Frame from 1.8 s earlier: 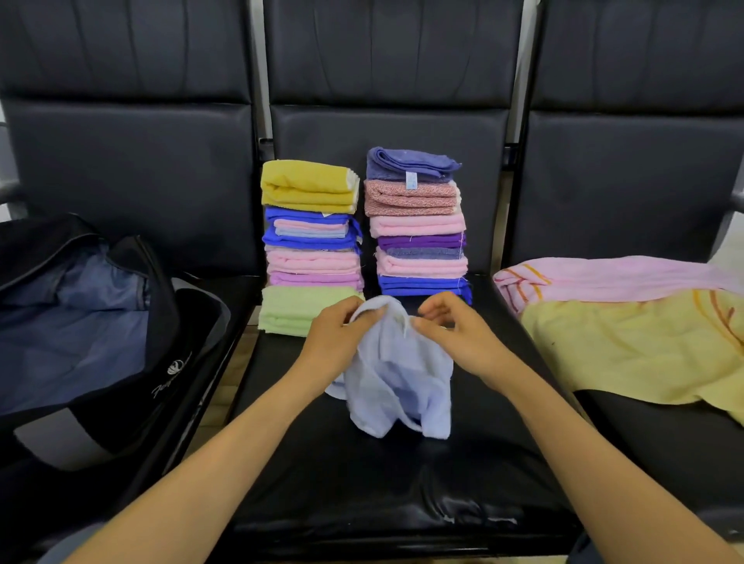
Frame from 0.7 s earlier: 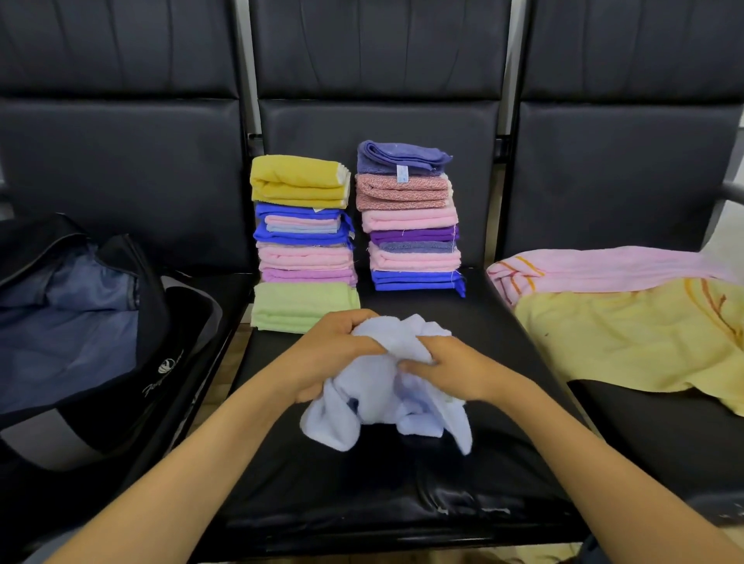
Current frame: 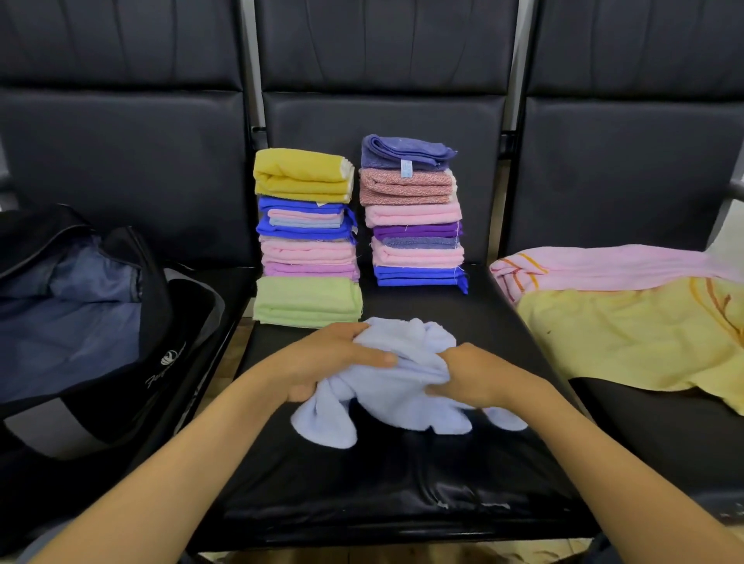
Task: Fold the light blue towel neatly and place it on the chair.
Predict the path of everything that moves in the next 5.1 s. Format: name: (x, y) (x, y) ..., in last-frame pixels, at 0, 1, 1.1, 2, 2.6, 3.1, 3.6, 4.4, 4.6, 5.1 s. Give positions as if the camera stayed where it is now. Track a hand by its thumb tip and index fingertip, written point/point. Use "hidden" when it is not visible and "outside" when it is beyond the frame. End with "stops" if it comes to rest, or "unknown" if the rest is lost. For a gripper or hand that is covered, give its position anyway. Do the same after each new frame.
light blue towel: (395, 378) (402, 372) (399, 370) (415, 373) (416, 385) (423, 365) (418, 282) (408, 426) stops
left hand: (397, 363)/(395, 352) (369, 405)/(349, 394) (364, 381)/(350, 387) (379, 362)/(385, 350) (361, 403)/(366, 388) (340, 319)/(349, 285) (307, 231)/(317, 220) (343, 403)/(322, 415) (328, 388)/(322, 396) (310, 377)/(311, 364)
right hand: (424, 387)/(421, 371) (448, 341)/(447, 346) (435, 352)/(432, 354) (440, 362)/(432, 344) (468, 375)/(476, 373) (526, 327)/(507, 284) (545, 258)/(546, 231) (471, 421)/(470, 403) (463, 383)/(472, 399) (459, 347)/(462, 349)

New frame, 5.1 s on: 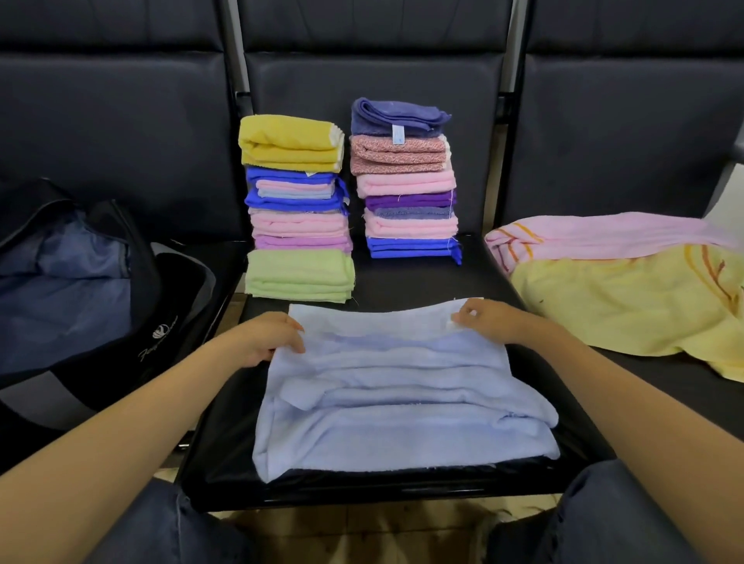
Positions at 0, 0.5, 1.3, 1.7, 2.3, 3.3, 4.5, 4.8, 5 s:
light blue towel: (398, 393) (397, 393) (396, 394) (396, 394) (395, 395) (398, 368) (398, 270) (382, 243) (381, 326)
left hand: (304, 348)/(305, 336) (311, 323)/(302, 325) (299, 307)/(289, 314) (293, 316)/(283, 305) (290, 303)/(287, 310) (295, 302)/(267, 295) (207, 102)/(203, 109) (208, 160)/(201, 171) (240, 272)/(255, 272)
right hand: (451, 316)/(455, 318) (463, 361)/(455, 333) (473, 317)/(468, 324) (474, 328)/(472, 329) (464, 298)/(474, 302) (511, 306)/(507, 280) (614, 97)/(596, 104) (596, 139)/(581, 147) (547, 241)/(552, 249)

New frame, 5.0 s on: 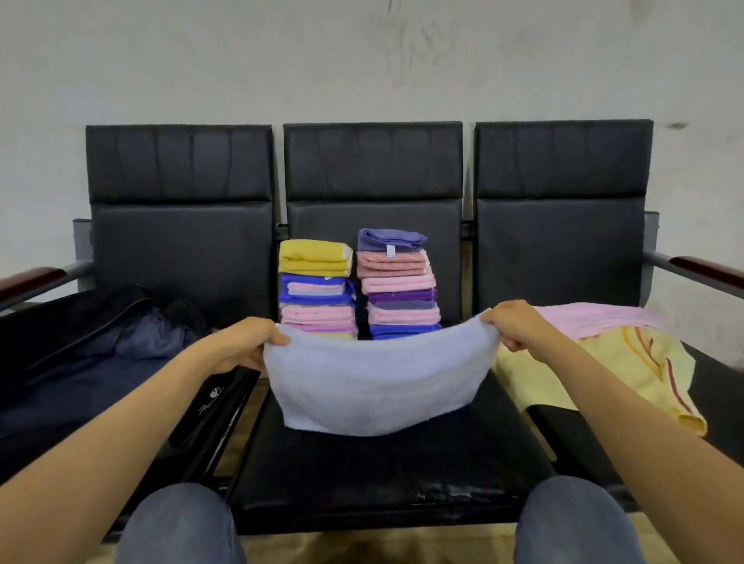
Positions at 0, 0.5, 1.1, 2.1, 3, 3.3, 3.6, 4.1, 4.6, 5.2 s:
light blue towel: (378, 379) (387, 429) (378, 426) (426, 420) (430, 415) (414, 366) (394, 378) (385, 389) (386, 380) (384, 377)
left hand: (287, 342)/(295, 343) (304, 383)/(307, 384) (314, 410)/(288, 401) (454, 391)/(450, 373) (419, 386)/(412, 390) (425, 333)/(422, 331) (381, 340)/(376, 344) (361, 384)/(361, 353) (363, 377)/(358, 365) (363, 374)/(352, 363)
right hand: (484, 320)/(488, 325) (461, 373)/(468, 383) (435, 398)/(434, 381) (452, 377)/(448, 400) (457, 398)/(463, 386) (438, 357)/(430, 391) (425, 343)/(419, 346) (410, 393)/(404, 359) (416, 377)/(414, 363) (409, 372)/(420, 354)

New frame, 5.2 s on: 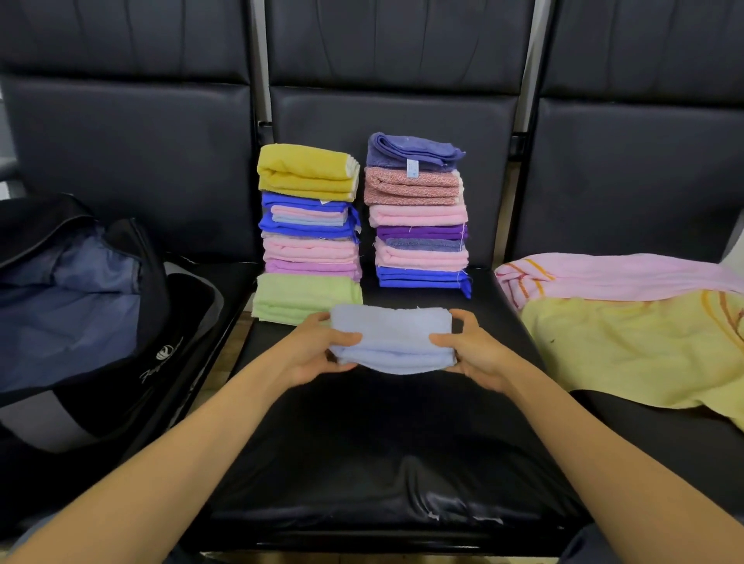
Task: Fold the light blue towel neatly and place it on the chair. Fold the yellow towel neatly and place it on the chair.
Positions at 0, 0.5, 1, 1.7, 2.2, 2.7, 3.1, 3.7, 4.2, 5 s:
light blue towel: (392, 338) (306, 247) (304, 277) stops
yellow towel with stripes: (643, 352) (643, 352) (643, 352) (643, 352) (643, 352) (645, 360) (652, 363) (644, 404) (599, 409) (396, 378)
left hand: (364, 339)/(351, 319) (272, 248)/(270, 234) (275, 277)/(263, 275) (463, 305)/(463, 291) (576, 361)/(573, 347) (614, 367)/(578, 319) (596, 345)/(618, 349) (616, 354)/(621, 355) (573, 316)/(579, 323) (377, 364)/(373, 337)
right hand: (427, 338)/(441, 312) (345, 248)/(360, 234) (340, 270)/(358, 261) (509, 291)/(517, 286) (610, 366)/(613, 359) (681, 318)/(675, 327) (642, 339)/(646, 360) (654, 380)/(657, 394) (634, 366)/(639, 380) (415, 352)/(422, 352)

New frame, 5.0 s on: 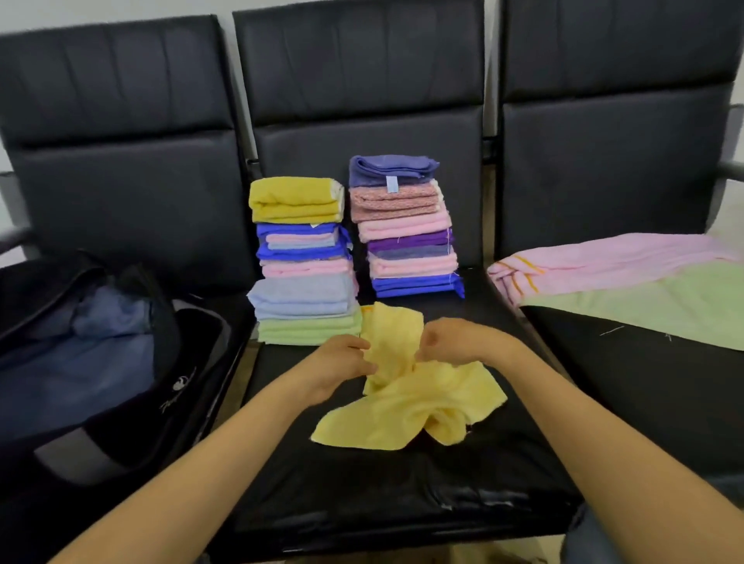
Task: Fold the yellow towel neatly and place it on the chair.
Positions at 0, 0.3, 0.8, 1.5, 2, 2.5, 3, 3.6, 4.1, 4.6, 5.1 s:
yellow towel with stripes: (407, 386) (410, 390) (407, 374) (383, 374) (383, 378) (388, 378) (385, 381) (390, 381) (410, 369) (395, 374) (392, 379)
left hand: (379, 371)/(374, 346) (406, 425)/(403, 405) (355, 295)/(359, 307) (361, 319)/(365, 335) (352, 357)/(351, 354) (377, 376)/(379, 356) (389, 369)/(397, 348) (389, 353)/(397, 342) (369, 341)/(377, 329) (378, 359)/(380, 351) (372, 388)/(373, 367)
right hand: (414, 355)/(421, 354) (420, 426)/(420, 406) (376, 341)/(392, 316) (447, 336)/(436, 339) (414, 316)/(397, 319) (434, 310)/(431, 316) (425, 350)/(436, 355) (423, 373)/(433, 372) (432, 365)/(410, 330) (422, 328)/(414, 309) (448, 316)/(438, 309)

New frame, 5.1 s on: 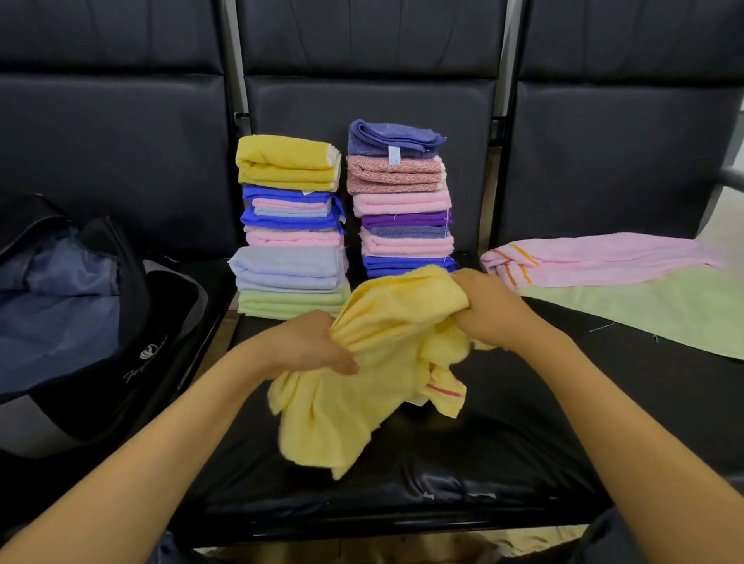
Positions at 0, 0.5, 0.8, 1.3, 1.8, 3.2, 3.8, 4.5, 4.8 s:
yellow towel with stripes: (374, 361) (395, 353) (402, 343) (430, 368) (390, 296) (365, 407) (371, 392) (410, 240) (398, 327)
left hand: (360, 370)/(362, 348) (363, 363)/(374, 324) (359, 350)/(357, 324) (333, 278)/(353, 236) (255, 311)/(296, 284) (282, 343)/(278, 342) (286, 322)/(278, 331) (164, 30)/(185, 51) (196, 101)/(206, 122)
right hand: (445, 300)/(435, 292) (451, 369)/(428, 314) (457, 347)/(444, 315) (525, 287)/(498, 235) (477, 311)/(468, 287) (455, 355)/(462, 347) (495, 339)/(501, 336) (676, 54)/(642, 68) (613, 112)/(580, 122)

